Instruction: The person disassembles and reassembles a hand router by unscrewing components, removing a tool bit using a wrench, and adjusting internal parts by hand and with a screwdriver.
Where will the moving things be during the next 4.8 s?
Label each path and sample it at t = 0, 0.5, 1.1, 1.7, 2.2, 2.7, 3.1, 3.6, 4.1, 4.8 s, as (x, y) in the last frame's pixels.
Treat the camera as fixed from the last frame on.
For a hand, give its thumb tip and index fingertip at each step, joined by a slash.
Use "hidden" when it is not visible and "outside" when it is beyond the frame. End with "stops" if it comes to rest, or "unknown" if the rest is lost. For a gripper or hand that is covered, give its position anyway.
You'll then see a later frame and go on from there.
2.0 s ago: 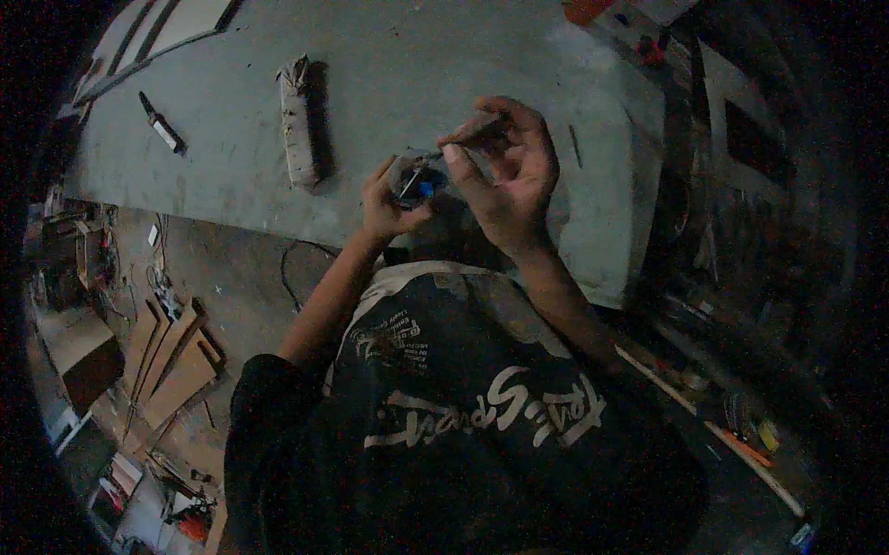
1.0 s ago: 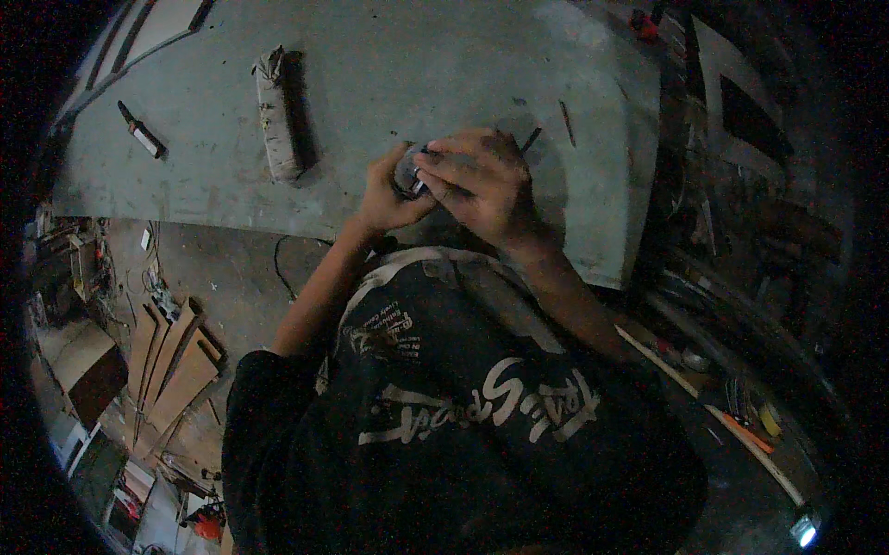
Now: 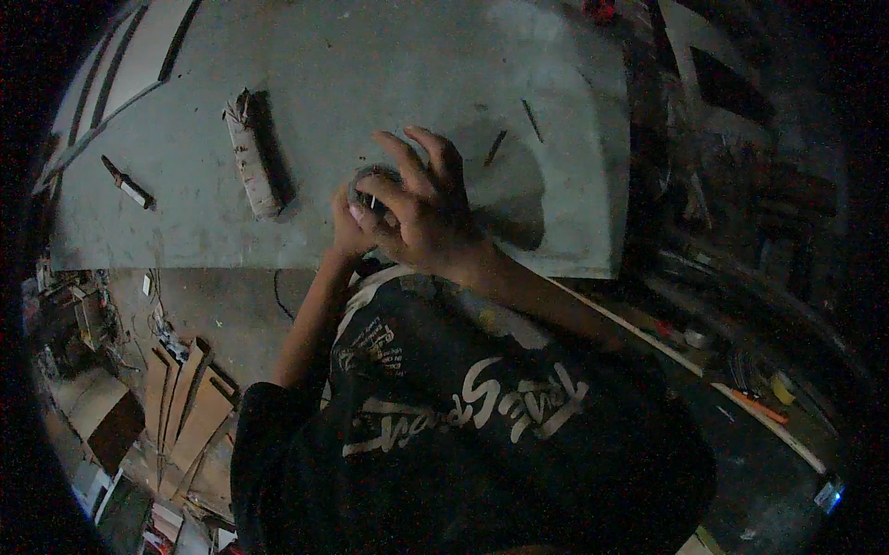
cut plastic bottle container: (375, 187) (388, 189) (385, 188) (391, 199) (388, 202) (386, 190) (387, 190) (385, 191) (379, 192) (412, 236)
long dark drill bit: (532, 121) (532, 121) (532, 121) (535, 126) (538, 131) (502, 112) (421, 142) (405, 153) (382, 174) hidden
short drill bit: (495, 147) (489, 142) (485, 139) (402, 178) hidden hidden hidden hidden hidden hidden
left hand: (394, 203)/(385, 180) (399, 208)/(390, 178) (396, 210)/(388, 175) (407, 223)/(395, 186) (405, 227)/(391, 187) (399, 213)/(388, 178) (404, 214)/(390, 179) (402, 215)/(390, 178) (401, 210)/(385, 170) (421, 237)/(415, 205)
right hand: (361, 208)/(370, 182) (435, 176)/(449, 157) (490, 150)/(496, 147) (400, 197)/(404, 178) (524, 127)/(543, 119) (499, 120)/(498, 121) (421, 153)/(424, 143) (406, 161)/(410, 153) (385, 192)/(393, 175) (438, 249)/(446, 226)

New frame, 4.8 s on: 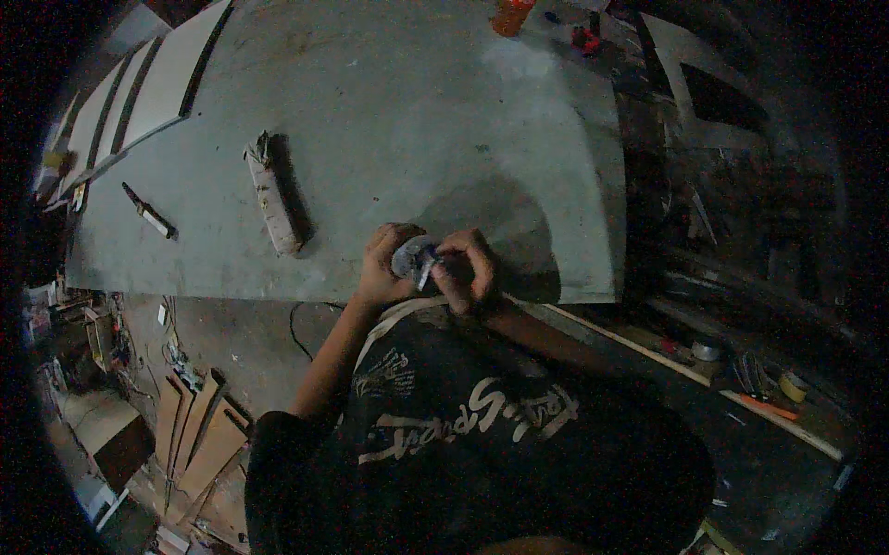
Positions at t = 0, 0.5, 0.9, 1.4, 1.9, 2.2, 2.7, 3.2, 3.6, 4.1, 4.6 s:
cut plastic bottle container: (415, 261) (342, 217) (356, 212) (369, 219) (383, 221) (376, 221) (611, 160) (811, 393) hidden hidden hidden
thin dark metal tool: hidden hidden (436, 279) (393, 197) hidden hidden hidden hidden hidden hidden hidden
left hand: (423, 261)/(416, 234) (360, 220)/(350, 211) (371, 217)/(363, 207) (385, 231)/(371, 207) (398, 237)/(384, 206) (392, 240)/(365, 206) (612, 222)/(613, 77) (741, 326)/(774, 274) (606, 267)/(609, 255) (552, 250)/(555, 238) (562, 241)/(563, 222)
right hand: (436, 267)/(442, 247) (416, 279)/(408, 260) (440, 286)/(422, 278) (407, 200)/(394, 187) (390, 206)/(356, 198) (426, 184)/(409, 135) (513, 241)/(564, 173) (777, 377)/(813, 417) unknown

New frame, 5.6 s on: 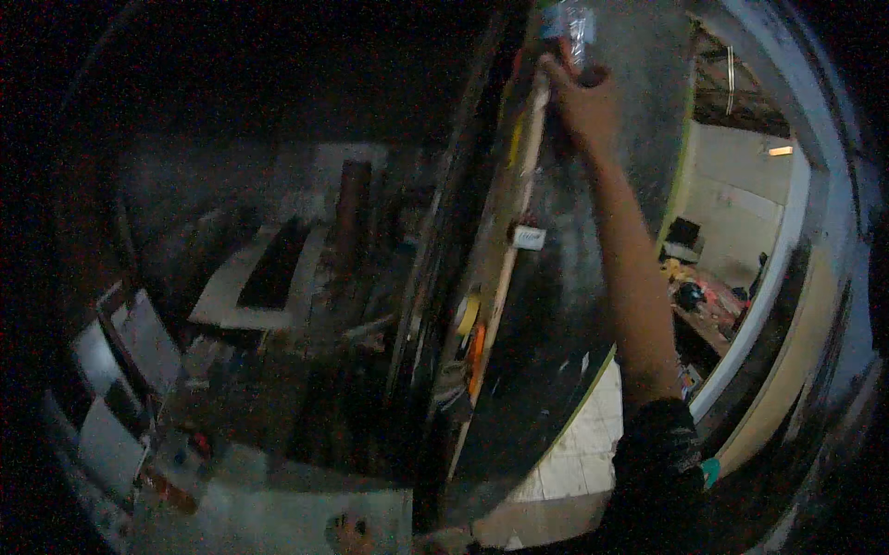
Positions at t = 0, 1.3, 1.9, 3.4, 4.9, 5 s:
left hand: (361, 521)/(356, 516) outside outside unknown
right hand: (544, 62)/(595, 71) outside outside unknown

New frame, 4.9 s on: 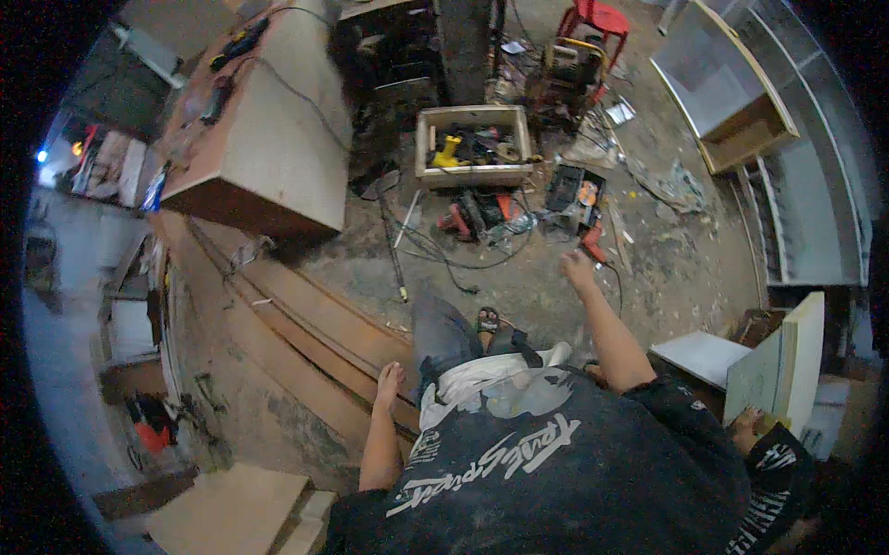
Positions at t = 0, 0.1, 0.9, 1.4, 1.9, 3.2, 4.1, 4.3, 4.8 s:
left hand: (394, 369)/(393, 365) (414, 336)/(410, 332) (424, 274)/(407, 259) (431, 284)/(416, 272) (436, 275)/(419, 269) (431, 285)/(417, 276) (432, 255)/(423, 257) (417, 266)/(413, 271) (394, 303)/(395, 298)
right hand: (552, 261)/(555, 261) (553, 242)/(556, 241) (483, 283)/(506, 291) (486, 297)/(511, 298) (489, 289)/(513, 288) (486, 292)/(514, 288) (503, 264)/(516, 269) (526, 265)/(530, 258) (568, 274)/(573, 274)

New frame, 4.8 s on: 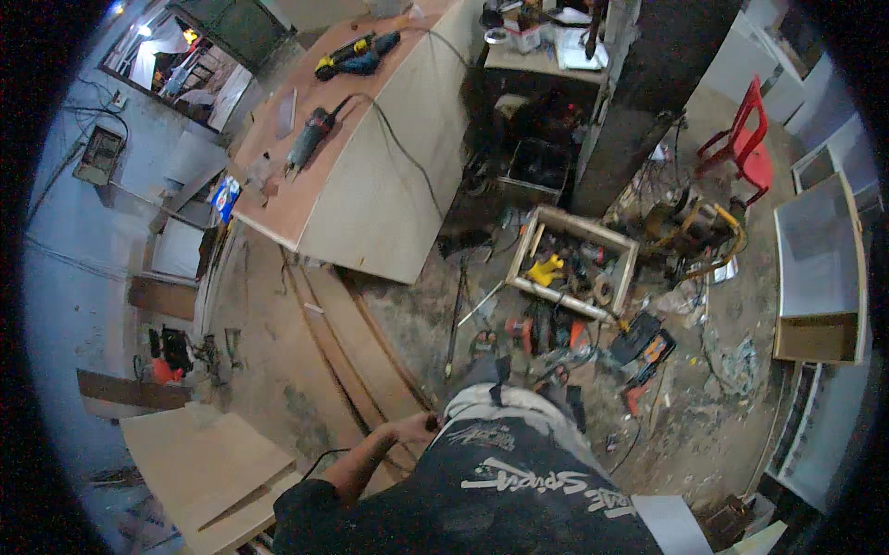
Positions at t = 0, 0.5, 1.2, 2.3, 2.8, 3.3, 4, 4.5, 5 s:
orange and gray grinding disc: (656, 345) (656, 345) (656, 345) (656, 345) (656, 345) (656, 345) (661, 347) (626, 401) (610, 398)
orange and black cutting disc with small brush: hidden hidden hidden (651, 350) (651, 350) (651, 350) (651, 350) (651, 350) (636, 363)
left hand: (441, 440)/(445, 429) (453, 422)/(460, 428) (435, 427)/(445, 436) (459, 418)/(448, 409) (640, 362)/(641, 352) (648, 347)/(658, 330) (643, 348)/(659, 337) (633, 356)/(649, 353) (630, 359)/(645, 359)
right hand: (597, 450)/(602, 447) (596, 464)/(599, 463) (585, 495)/(585, 498) (563, 503)/(555, 508) (637, 405)/(635, 407) (659, 376)/(663, 376) (653, 357)/(658, 352) (634, 401)/(633, 403) (616, 397)/(617, 397)

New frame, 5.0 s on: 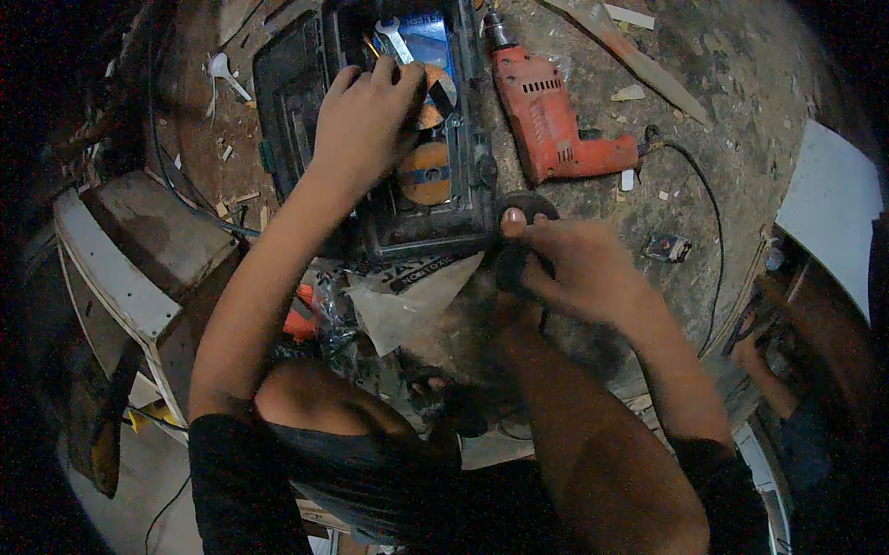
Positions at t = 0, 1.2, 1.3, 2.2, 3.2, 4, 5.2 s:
orange and gray grinding disc: (520, 266) (451, 183) (451, 183) (451, 183) (451, 183) (451, 183) hidden
orange and black cutting disc with small brush: (433, 94) (171, 114) (180, 113) (185, 113) (195, 116) (189, 152) (189, 144)
flat blue package: (422, 37) (422, 37) (414, 91) (398, 77) (401, 24) hidden hidden
left hand: (399, 128)/(416, 62) (193, 113)/(177, 93) (196, 125)/(181, 99) (206, 132)/(194, 107) (194, 120)/(217, 111) (189, 152)/(220, 138) (206, 140)/(235, 117)
right hand: (527, 261)/(532, 236) (444, 84)/(418, 49) (432, 72)/(402, 34) (442, 84)/(389, 34) outside (402, 93)/(388, 86) (573, 183)/(573, 163)

